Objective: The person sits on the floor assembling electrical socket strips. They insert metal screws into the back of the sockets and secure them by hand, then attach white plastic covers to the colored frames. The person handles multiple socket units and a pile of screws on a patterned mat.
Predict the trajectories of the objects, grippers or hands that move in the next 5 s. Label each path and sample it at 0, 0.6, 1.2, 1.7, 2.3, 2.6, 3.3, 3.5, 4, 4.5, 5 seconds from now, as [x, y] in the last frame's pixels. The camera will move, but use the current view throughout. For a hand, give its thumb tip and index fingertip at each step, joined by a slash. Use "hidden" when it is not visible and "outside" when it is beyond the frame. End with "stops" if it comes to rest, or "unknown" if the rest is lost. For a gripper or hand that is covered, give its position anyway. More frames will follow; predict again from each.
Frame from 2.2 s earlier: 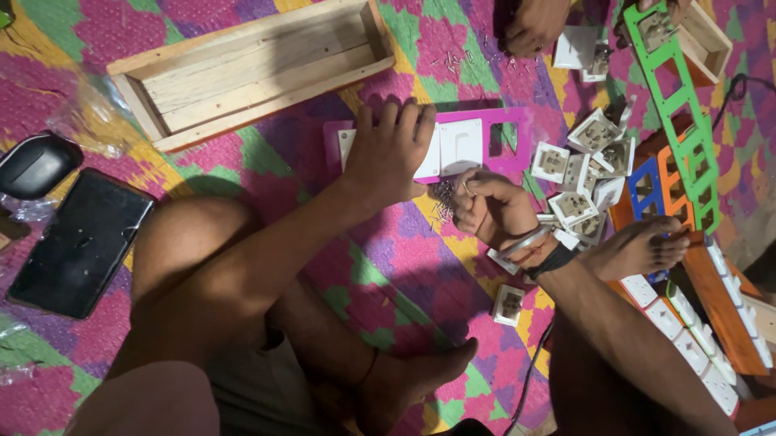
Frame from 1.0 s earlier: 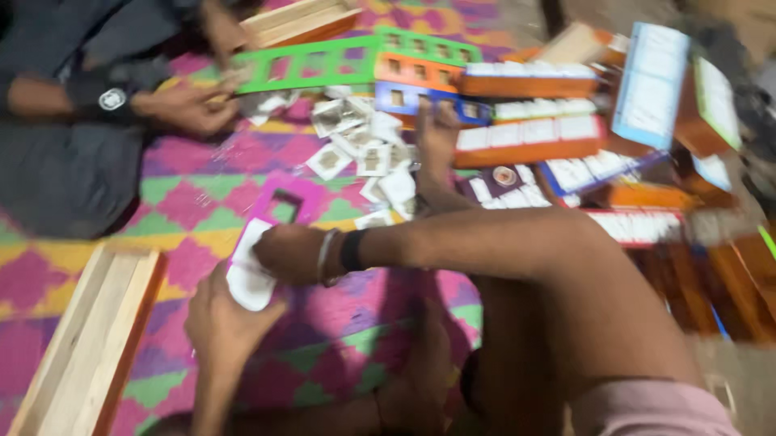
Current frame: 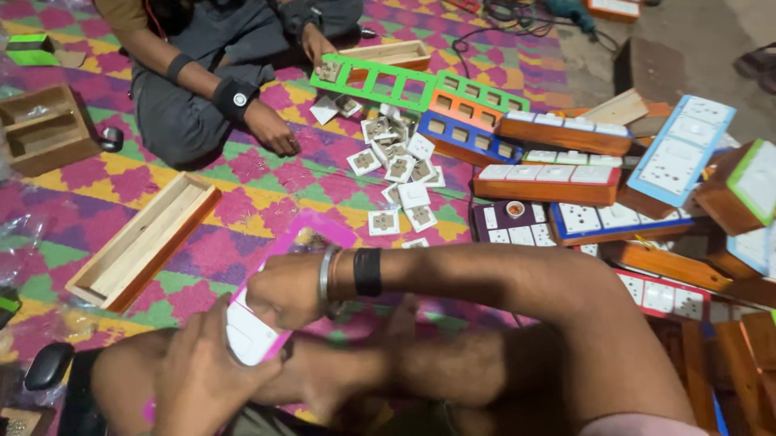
pink socket frame with white switches: [252, 325] [251, 282] [280, 257] [290, 248] [295, 243] [293, 245] [282, 248] [283, 247] [259, 247] [263, 254] [284, 256]
left hand: [280, 356]/[225, 291] [280, 307]/[230, 256] [302, 266]/[256, 226] [310, 259]/[268, 223] [316, 262]/[275, 222] [317, 262]/[272, 223] [308, 267]/[265, 220] [303, 267]/[259, 221] [279, 272]/[242, 220] [282, 280]/[249, 224] [298, 280]/[274, 219]
right hand: [277, 318]/[274, 316] [283, 273]/[287, 273] [303, 250]/[299, 257] [307, 247]/[302, 254] [305, 243]/[298, 241] [306, 243]/[297, 242] [303, 250]/[297, 257] [305, 249]/[298, 257] [331, 254]/[329, 241] [323, 263]/[321, 263] [337, 208]/[334, 211]

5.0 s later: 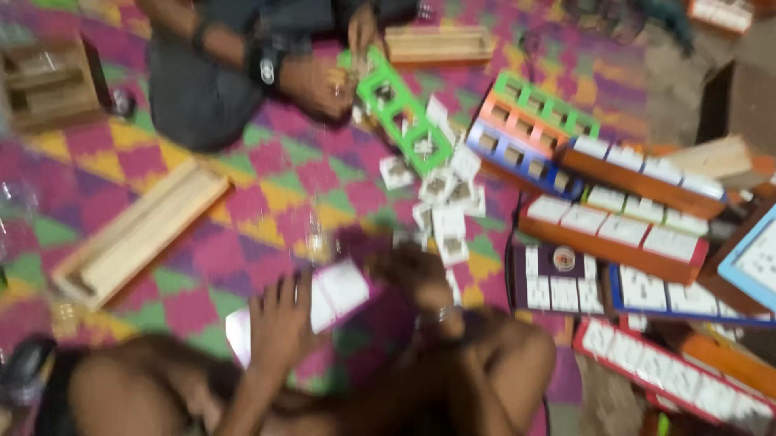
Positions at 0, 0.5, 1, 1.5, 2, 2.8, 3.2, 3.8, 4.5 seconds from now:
pink socket frame with white switches: [313, 308] [331, 290] [338, 292] [251, 250] [278, 258] [291, 264] [302, 268] [314, 274] [349, 275]
left hand: [325, 337]/[307, 261] [332, 320]/[322, 260] [339, 321]/[325, 266] [278, 276]/[216, 239] [299, 283]/[252, 240] [290, 278]/[275, 240] [305, 292]/[289, 242] [313, 288]/[298, 246] [350, 323]/[360, 255]
right hand: [385, 257]/[380, 256] [376, 261]/[376, 255] [381, 260]/[392, 251] [349, 230]/[352, 227] [347, 238]/[349, 235] [317, 244]/[315, 241] [319, 246]/[318, 242] [324, 248]/[327, 233] [383, 238]/[384, 265]

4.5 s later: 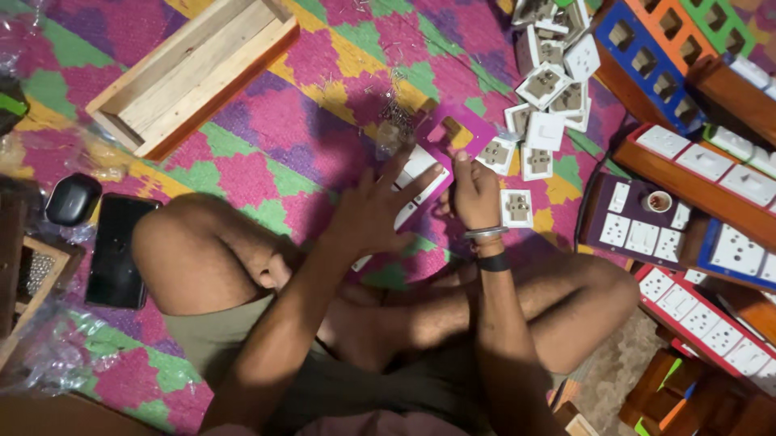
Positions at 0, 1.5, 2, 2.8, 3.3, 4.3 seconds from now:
pink socket frame with white switches: [412, 188] [282, 133] [297, 134] [295, 141] stops
left hand: [404, 240]/[436, 169] [264, 150]/[308, 124] [285, 147]/[323, 120] [275, 139]/[315, 122] [278, 144]/[316, 141] [278, 142]/[317, 120]
right hand: [462, 152]/[452, 182] [359, 69]/[358, 72] [335, 91]/[331, 92] [334, 92]/[331, 91] [340, 101]/[345, 102] [372, 58]/[374, 52]

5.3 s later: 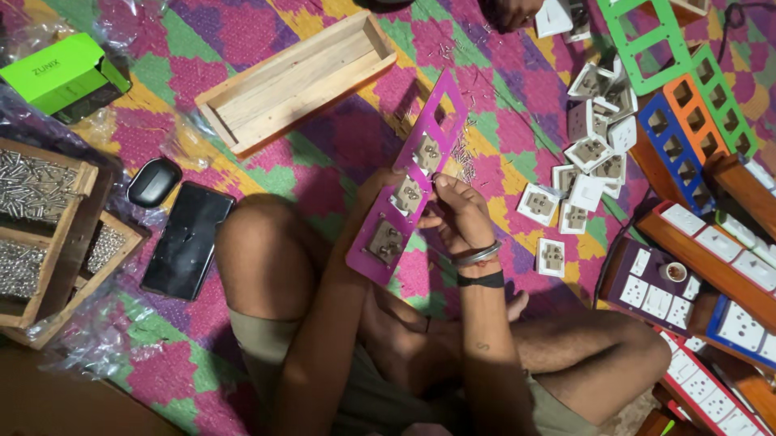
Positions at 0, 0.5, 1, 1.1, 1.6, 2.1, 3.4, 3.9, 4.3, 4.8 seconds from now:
left hand: [399, 172]/[422, 175] [402, 179]/[416, 166] [402, 187]/[417, 185] [402, 189]/[416, 184] [402, 183]/[414, 168] [402, 195]/[413, 168] [412, 189]/[424, 157] [409, 194]/[422, 159] [400, 185]/[418, 169] [403, 190]/[420, 158]
right hand: [442, 180]/[431, 181] [438, 178]/[441, 182] [433, 180]/[441, 189] [431, 177]/[443, 189] [458, 194]/[438, 173] [440, 190]/[441, 182] [434, 189]/[440, 186] [436, 186]/[444, 193] [441, 191]/[447, 185] [441, 191]/[443, 187]

